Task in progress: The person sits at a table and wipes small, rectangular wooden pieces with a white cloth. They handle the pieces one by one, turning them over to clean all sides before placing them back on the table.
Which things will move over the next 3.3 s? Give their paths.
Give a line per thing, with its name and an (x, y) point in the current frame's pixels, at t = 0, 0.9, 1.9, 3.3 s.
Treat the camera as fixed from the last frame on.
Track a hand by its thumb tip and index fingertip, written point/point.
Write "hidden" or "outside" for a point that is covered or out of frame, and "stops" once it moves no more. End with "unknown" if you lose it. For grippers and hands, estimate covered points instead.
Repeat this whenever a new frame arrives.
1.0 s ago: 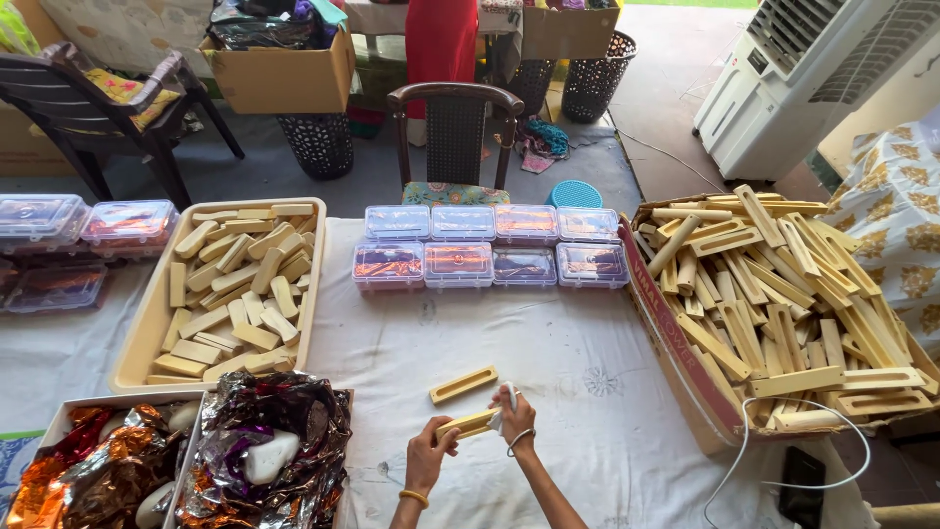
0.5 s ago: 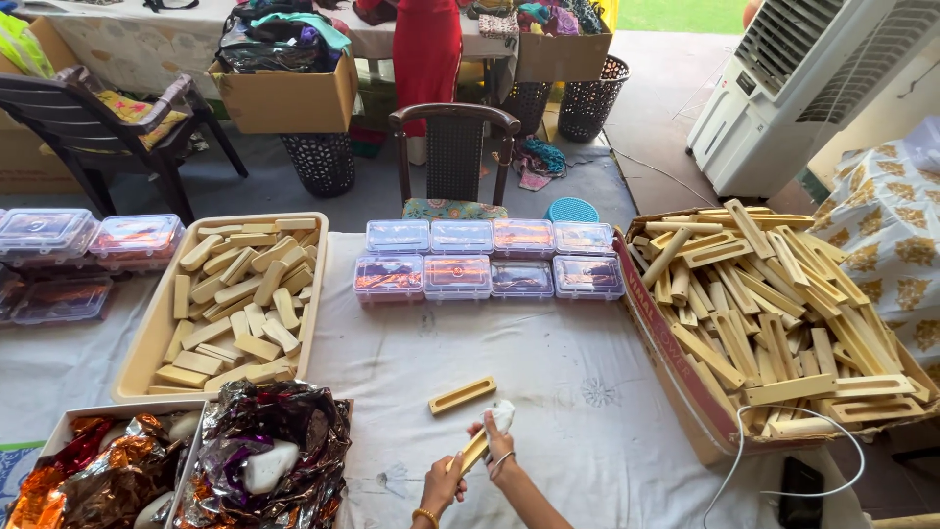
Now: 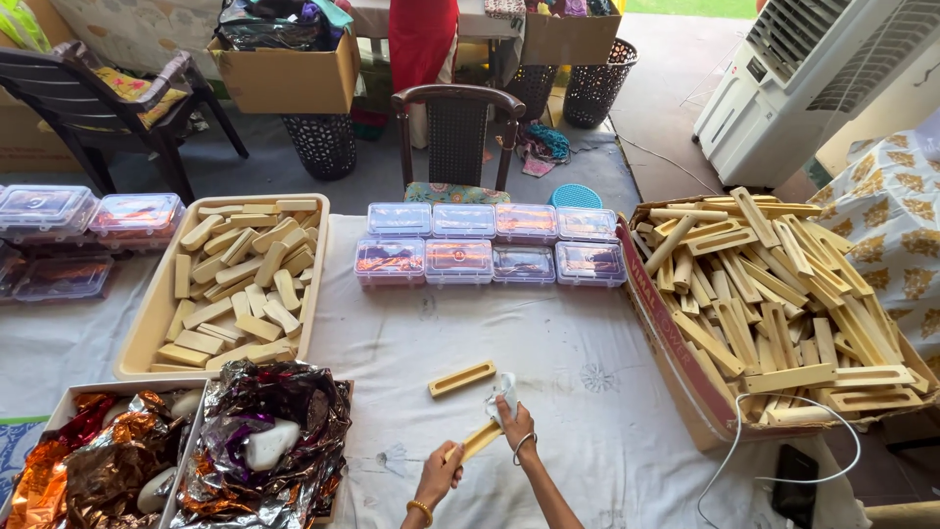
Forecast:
slotted rectangular wooden piece: (477, 439) (466, 424) (467, 431) (447, 415)
slotted rectangular wooden piece: (461, 379) (461, 379) (461, 379) (505, 388)
white wiping cloth: (502, 394) (460, 412) (470, 408) (576, 370)
left hand: (465, 443)/(466, 457) (443, 428)/(453, 436) (445, 432)/(456, 441) (420, 433)/(403, 407)
right hand: (502, 394)/(505, 406) (476, 431)/(464, 424) (470, 433)/(473, 433) (508, 396)/(517, 389)

